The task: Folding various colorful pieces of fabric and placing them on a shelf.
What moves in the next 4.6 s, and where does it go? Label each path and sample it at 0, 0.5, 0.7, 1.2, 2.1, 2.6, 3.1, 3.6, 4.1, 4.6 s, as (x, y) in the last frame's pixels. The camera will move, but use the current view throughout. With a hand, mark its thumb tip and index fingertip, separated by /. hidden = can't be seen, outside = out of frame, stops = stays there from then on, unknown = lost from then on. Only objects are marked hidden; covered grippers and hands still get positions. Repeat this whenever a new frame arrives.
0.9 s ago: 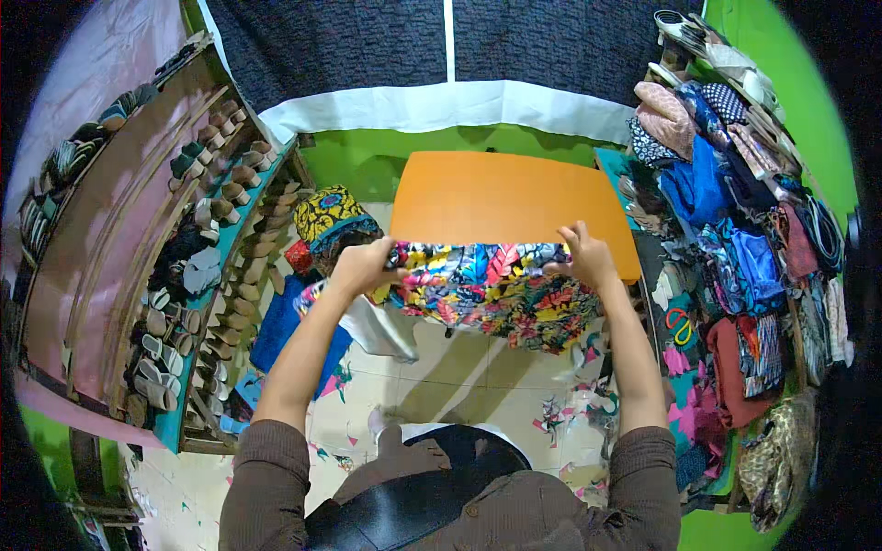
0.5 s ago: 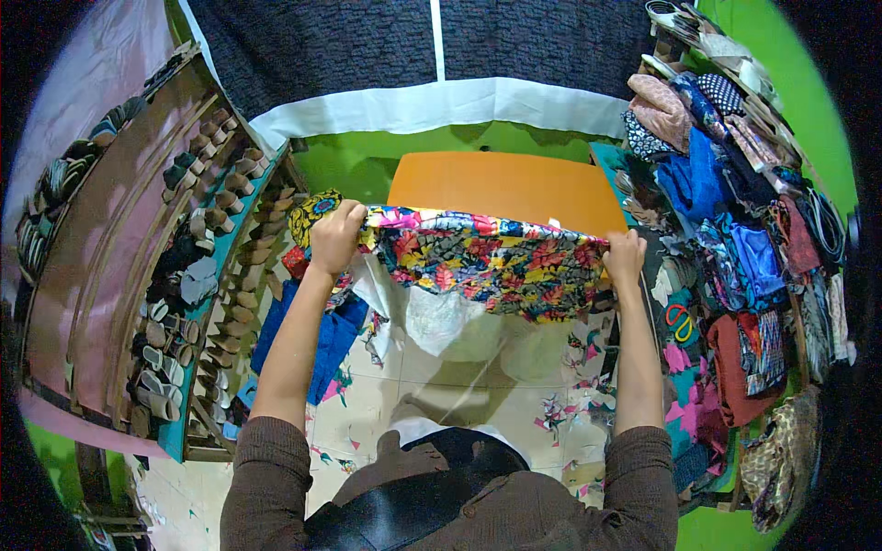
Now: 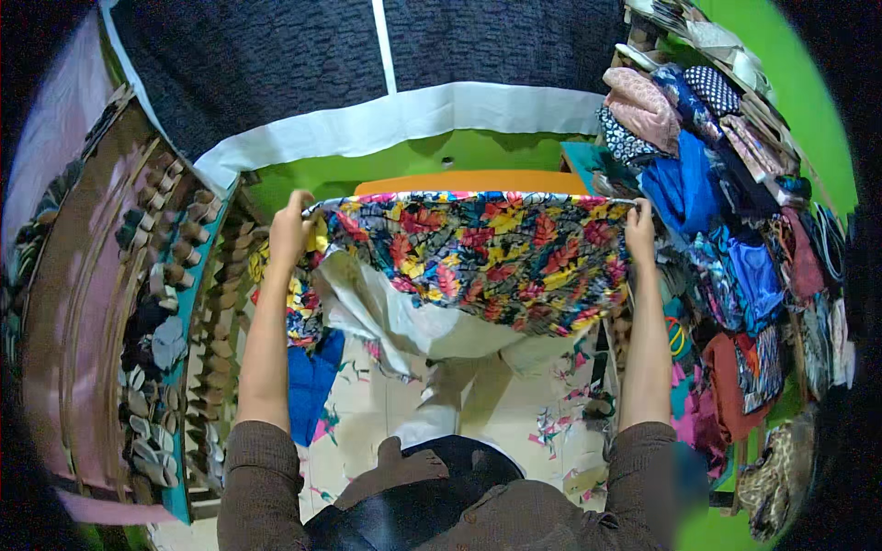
colorful floral fabric with white underside: (466, 275) (478, 238) (481, 239) (483, 247) (476, 256) (459, 252) (456, 264) (432, 270) (431, 266) (474, 257)
left hand: (320, 212)/(312, 201) (368, 189)/(361, 189) (375, 192)/(369, 192) (468, 229)/(459, 210) (460, 276)/(458, 261) (413, 287)/(403, 261) (387, 344)/(376, 335) (299, 330)/(297, 331) (281, 325)/(276, 317) (449, 279)/(444, 256)
right hand: (629, 210)/(632, 203) (594, 164)/(597, 158) (584, 171)/(587, 165) (514, 219)/(515, 207) (536, 292)/(537, 278) (490, 288)/(499, 268) (448, 329)/(452, 303) (451, 323)/(451, 300) (462, 318)/(462, 298) (529, 262)/(533, 244)

